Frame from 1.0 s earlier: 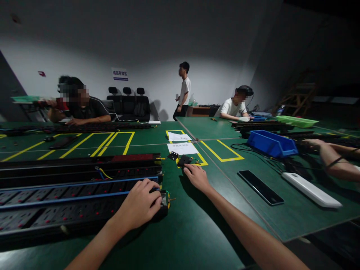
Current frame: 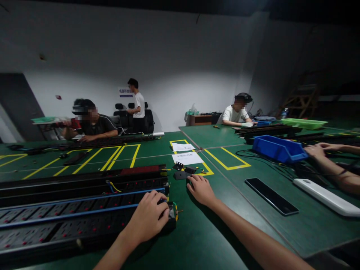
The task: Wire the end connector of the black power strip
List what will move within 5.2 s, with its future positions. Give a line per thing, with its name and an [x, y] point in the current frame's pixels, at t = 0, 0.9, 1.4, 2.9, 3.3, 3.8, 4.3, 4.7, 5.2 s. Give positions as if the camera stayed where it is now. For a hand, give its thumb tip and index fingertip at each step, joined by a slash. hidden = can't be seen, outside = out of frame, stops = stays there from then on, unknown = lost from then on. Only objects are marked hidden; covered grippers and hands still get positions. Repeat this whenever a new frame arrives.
small black end plate: [181, 175] [178, 184] [182, 191] [187, 195] [186, 197] [186, 196] [186, 197] [186, 196] [178, 193]
left hand: [168, 210]/[168, 213] [167, 211]/[168, 213] [169, 212]/[168, 214] [169, 211]/[168, 214] [169, 211]/[168, 212] [171, 212]/[173, 199] [172, 214]/[173, 198] [165, 207]/[169, 201] [165, 211]/[166, 204]
right hand: [189, 184]/[187, 178] [180, 187]/[181, 183] [185, 195]/[182, 188] [187, 199]/[184, 196] [186, 200]/[183, 198] [187, 201]/[183, 199] [187, 200]/[183, 199] [186, 200]/[183, 199] [184, 193]/[184, 195]

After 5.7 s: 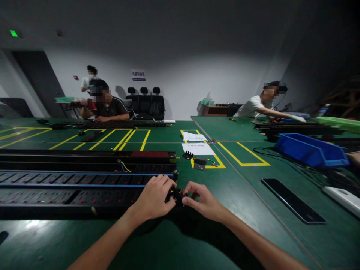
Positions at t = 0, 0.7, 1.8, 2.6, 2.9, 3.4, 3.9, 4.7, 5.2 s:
small black end plate: [177, 196] [176, 196] [203, 181] [203, 179] stops
right hand: [182, 199]/[185, 199] [182, 200]/[186, 202] [201, 175]/[207, 178] [200, 175]/[205, 178] [200, 175]/[205, 178] [199, 176]/[205, 179] [199, 176]/[205, 180] [199, 176]/[205, 180] [199, 174]/[201, 176]

